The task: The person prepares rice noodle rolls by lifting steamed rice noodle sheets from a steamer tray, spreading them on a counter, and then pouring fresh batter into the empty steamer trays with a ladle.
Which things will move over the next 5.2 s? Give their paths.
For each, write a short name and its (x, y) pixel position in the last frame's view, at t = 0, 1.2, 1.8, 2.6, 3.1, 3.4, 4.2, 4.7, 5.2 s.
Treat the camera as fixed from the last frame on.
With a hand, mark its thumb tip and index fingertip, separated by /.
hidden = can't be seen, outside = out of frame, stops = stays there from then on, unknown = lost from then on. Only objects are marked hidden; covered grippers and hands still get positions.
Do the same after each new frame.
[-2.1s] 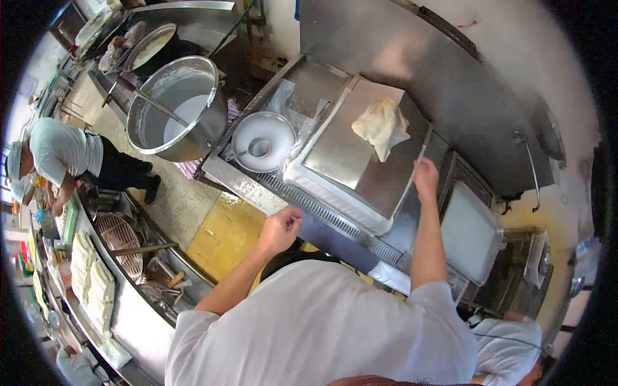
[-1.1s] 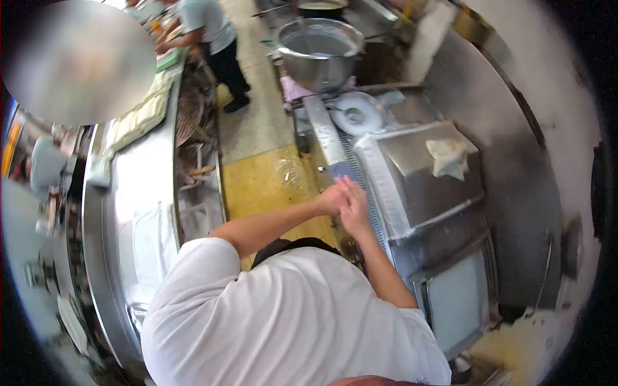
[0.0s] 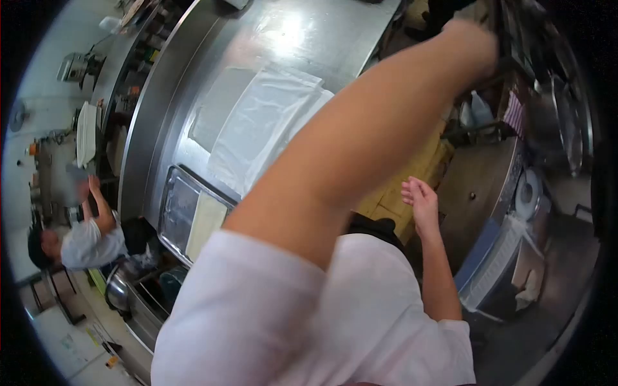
white steaming cloth: (270, 130) (258, 133) (320, 143) (399, 214) (399, 318) (396, 357) (429, 381) (430, 363) (427, 364)
left hand: (464, 82)/(457, 78) (264, 171)/(257, 171) (346, 209)/(348, 206) (353, 224)/(359, 222) (409, 332)/(406, 335) outside (459, 372)/(464, 371) (427, 356)/(431, 351) (426, 357)/(428, 351)
right hand: (415, 182)/(409, 177) (307, 113)/(302, 109) (422, 127)/(416, 126) (451, 274)/(450, 274) (387, 348)/(408, 347) (385, 358)/(395, 353) outside (408, 372)/(409, 369) (406, 373)/(412, 371)

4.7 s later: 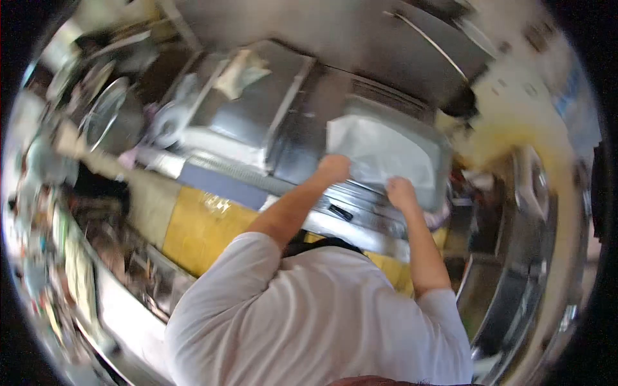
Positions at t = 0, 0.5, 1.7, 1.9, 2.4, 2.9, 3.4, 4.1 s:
white steaming cloth: (379, 152) (383, 156) (412, 167) (388, 141) (385, 137) (371, 143) (391, 176) (386, 143)
left hand: (348, 175)/(343, 171) (357, 173)/(351, 170) (420, 126)/(419, 123) (403, 91)/(402, 89) (385, 72)/(389, 67) (345, 89)/(349, 85) (398, 152)/(396, 148) (375, 96)/(377, 86)
right hand: (389, 188)/(388, 184) (396, 186)/(392, 177) (415, 144)/(409, 138) (399, 168)/(395, 166) (411, 170)/(408, 165) (416, 178)/(414, 174) (408, 155)/(406, 154) (401, 169)/(397, 164)

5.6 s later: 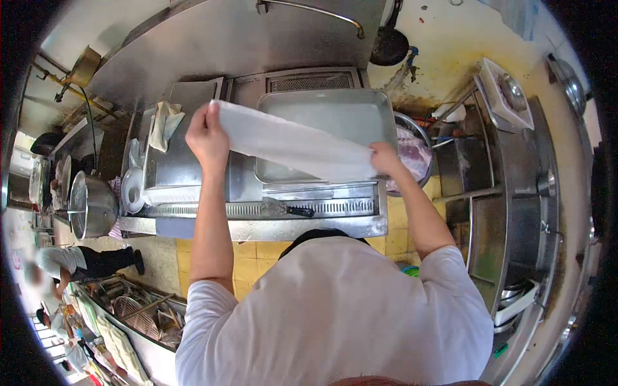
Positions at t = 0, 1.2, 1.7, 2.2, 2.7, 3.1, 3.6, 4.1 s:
white steaming cloth: (295, 145) (327, 159) (312, 160) (309, 164) (312, 153) (303, 158) (310, 164) (305, 151)
left hand: (217, 104)/(217, 104) (340, 112)/(341, 107) (311, 132)/(306, 129) (292, 168)/(286, 166) (310, 106)/(306, 103) (245, 129)/(242, 130) (298, 132)/(292, 125) (313, 93)/(312, 90)
right hand: (369, 153)/(366, 151) (332, 128)/(322, 122) (322, 144)/(314, 135) (348, 163)/(347, 162) (316, 135)/(312, 135) (363, 156)/(361, 153) (328, 134)/(328, 137) (315, 126)/(308, 126)

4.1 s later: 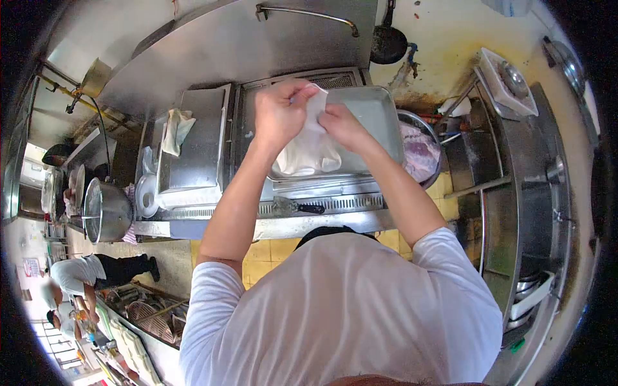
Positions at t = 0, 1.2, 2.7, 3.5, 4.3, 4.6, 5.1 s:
white steaming cloth: (309, 143) (317, 161) (306, 142) (328, 151) (325, 140) (322, 147) (298, 138)
left hand: (311, 87)/(311, 85) (306, 131)/(303, 131) (249, 116)/(250, 113) (308, 102)/(312, 111) (265, 155)/(262, 157) (247, 138)/(248, 140) (272, 93)/(271, 88)
right hand: (318, 121)/(311, 122) (349, 148)/(348, 146) (364, 148)/(364, 147) (323, 104)/(323, 104) (396, 83)/(395, 85) (394, 120)/(395, 118) (314, 136)/(311, 136)

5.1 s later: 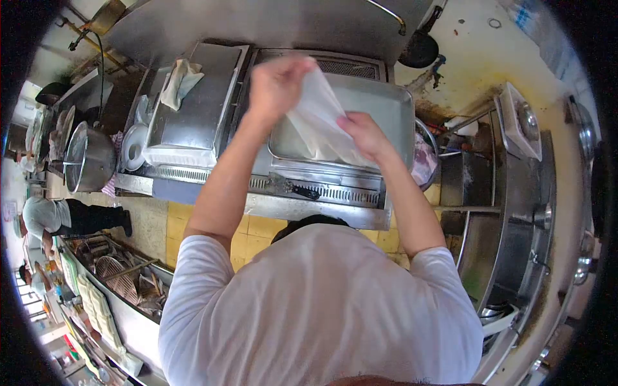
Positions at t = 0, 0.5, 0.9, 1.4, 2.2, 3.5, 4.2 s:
white steaming cloth: (322, 121) (328, 130) (330, 153) (324, 135) (329, 120) (351, 115) (346, 117)
left hand: (310, 66)/(310, 61) (332, 81)/(332, 76) (342, 110)/(342, 101) (287, 100)/(282, 100) (292, 60)/(288, 57) (317, 113)/(315, 115) (286, 125)/(283, 125)
right hand: (336, 122)/(331, 121) (339, 116)/(335, 113) (350, 115)/(348, 91) (383, 140)/(387, 136) (390, 129)/(386, 124) (385, 134)/(387, 137) (403, 140)/(406, 137)

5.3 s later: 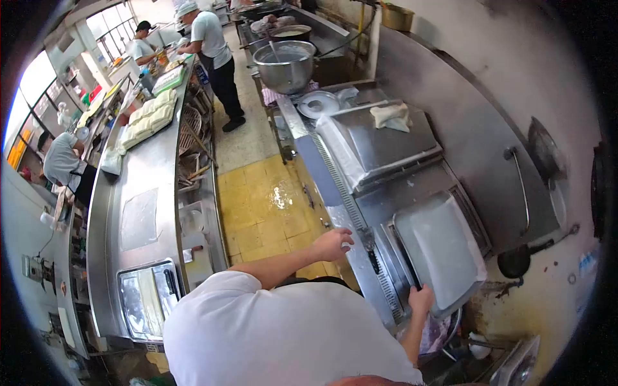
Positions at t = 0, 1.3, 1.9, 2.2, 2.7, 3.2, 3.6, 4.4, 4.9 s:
left hand: (347, 250)/(351, 245) (196, 210)/(195, 208) (165, 218)/(163, 219) (132, 239)/(132, 240) (120, 249)/(120, 254) (122, 246)/(121, 251) (123, 248)/(123, 252) (120, 242)/(121, 247) (115, 237)/(116, 242)
right hand: (414, 289)/(425, 286) (242, 166)/(247, 158) (202, 169)/(200, 164) (188, 181)/(186, 176) (181, 183)/(181, 177) (180, 175)/(182, 172) (184, 171)/(186, 167) (136, 187)/(136, 185) (117, 232)/(117, 237)

